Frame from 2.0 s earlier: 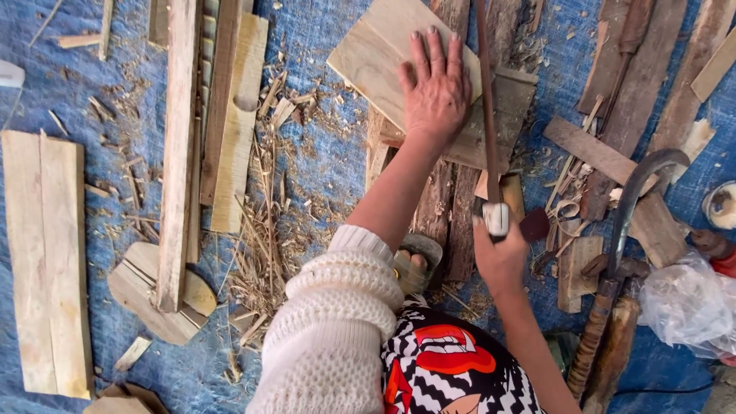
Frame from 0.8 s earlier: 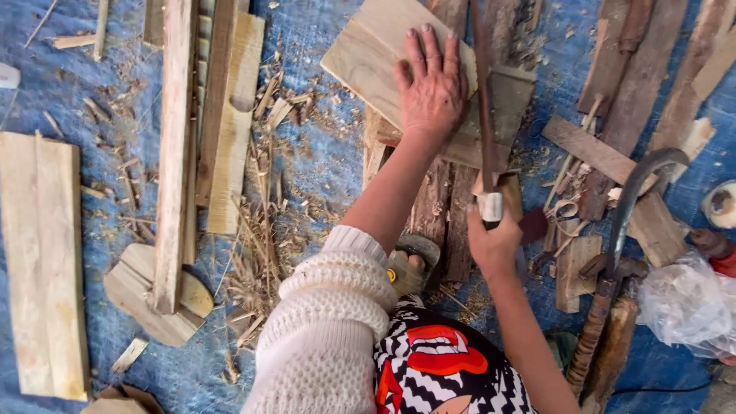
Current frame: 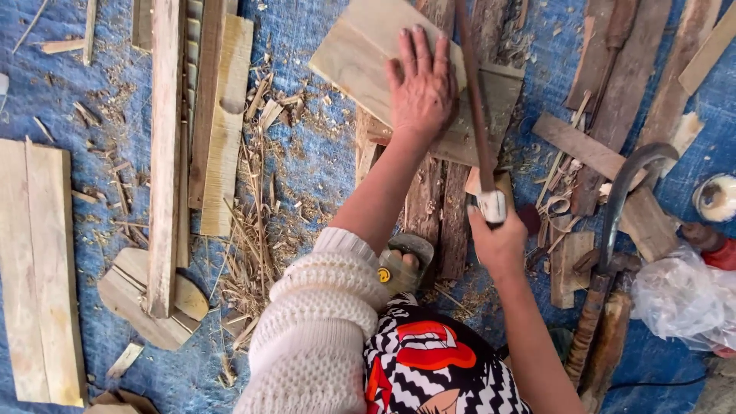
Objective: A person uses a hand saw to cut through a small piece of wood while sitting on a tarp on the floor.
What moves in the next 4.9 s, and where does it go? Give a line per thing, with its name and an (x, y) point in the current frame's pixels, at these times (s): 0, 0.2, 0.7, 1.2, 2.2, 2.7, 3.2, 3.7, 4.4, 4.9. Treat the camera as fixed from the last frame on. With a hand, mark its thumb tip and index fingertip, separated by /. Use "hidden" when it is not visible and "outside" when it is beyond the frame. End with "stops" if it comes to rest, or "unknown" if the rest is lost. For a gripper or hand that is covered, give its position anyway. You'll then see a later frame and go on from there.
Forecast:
hand saw with white-wrapped handle: (478, 113) (482, 122) (488, 117) (488, 116) (486, 140) (488, 122) (485, 109) (483, 96) (485, 143) (486, 131)
pale wooden board with cut corners: (388, 58) (391, 58) (406, 56) (408, 58) (399, 58) (404, 59) (400, 56) (399, 57) (397, 53) (400, 51)
left hand: (448, 75)/(439, 33) (452, 75)/(444, 34) (458, 76)/(452, 43) (459, 76)/(453, 41) (456, 68)/(447, 30) stops
right hand: (474, 212)/(488, 200) (475, 223)/(487, 211) (475, 218)/(490, 205) (470, 218)/(478, 216) (472, 240)/(487, 226) (476, 219)/(487, 217) (472, 203)/(484, 205) (470, 191)/(481, 182) (473, 242)/(489, 229) (474, 228)/(489, 213)

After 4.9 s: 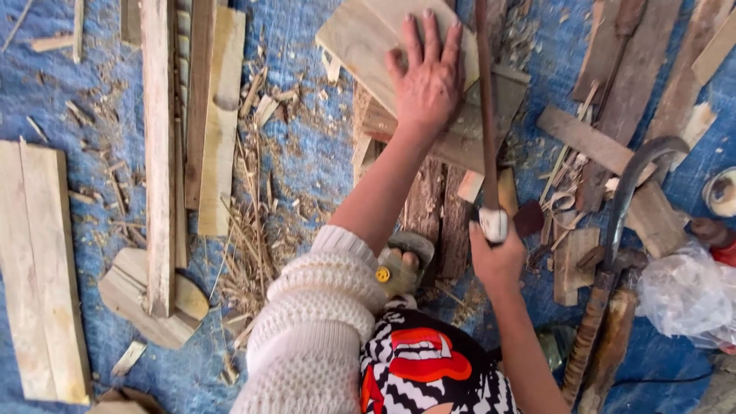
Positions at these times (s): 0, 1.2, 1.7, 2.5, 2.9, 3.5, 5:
hand saw with white-wrapped handle: (488, 129) (484, 127) (483, 143) (483, 96) (484, 88) (483, 117) (484, 147)
right hand: (474, 229)/(490, 213) (470, 231)/(485, 217) (469, 247)/(490, 227) (469, 198)/(481, 187) (468, 185)/(479, 173) (460, 223)/(471, 212) (458, 254)/(471, 242)

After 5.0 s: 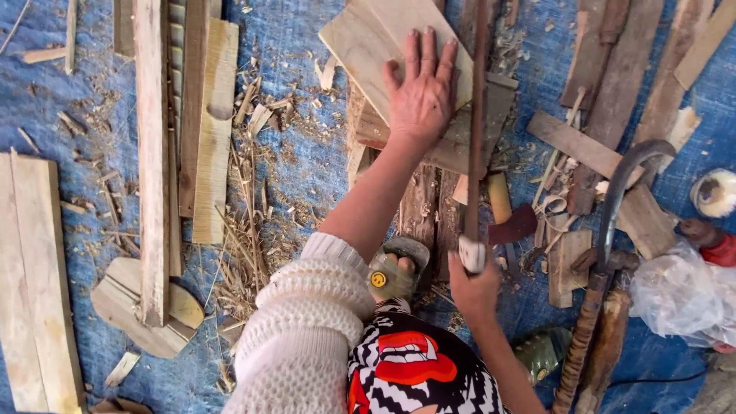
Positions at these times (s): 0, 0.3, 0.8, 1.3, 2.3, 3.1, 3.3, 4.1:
hand saw with white-wrapped handle: (476, 152) (481, 97) (483, 95) (473, 113) (494, 152) (485, 104) (485, 138) (485, 91)
left hand: (449, 77)/(448, 39) (453, 75)/(450, 36) (450, 74)/(450, 36) (451, 75)/(450, 34) (463, 64)/(450, 30) stops
right hand: (453, 258)/(465, 246) (460, 191)/(473, 178) (459, 193)/(467, 187) (454, 210)/(467, 197) (484, 259)/(500, 240) (472, 205)/(483, 187) (467, 244)/(483, 231) (473, 192)/(489, 173)

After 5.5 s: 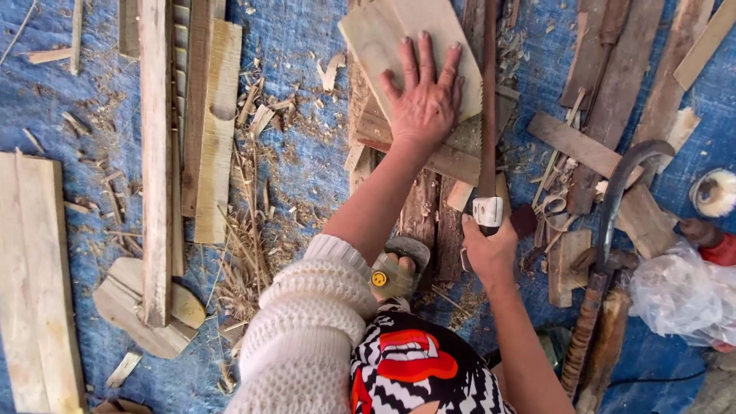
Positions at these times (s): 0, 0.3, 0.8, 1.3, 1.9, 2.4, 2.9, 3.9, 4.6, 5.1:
hand saw with white-wrapped handle: (489, 117) (486, 107) (493, 153) (494, 164) (488, 165) (486, 120) (483, 105) (480, 104) (482, 153) (486, 113)
pale wooden board with cut corners: (409, 58) (396, 59) (398, 56) (399, 54) (399, 52) (399, 54) (398, 57) (397, 55) (394, 49) (409, 48)
right hand: (469, 220)/(478, 220) (472, 208)/(486, 192) (486, 263)/(502, 242) (486, 272)/(505, 252) (478, 277)/(498, 253) (476, 223)/(494, 203) (472, 207)/(488, 187) (465, 206)/(477, 196) (469, 263)/(485, 247) (464, 218)/(470, 216)

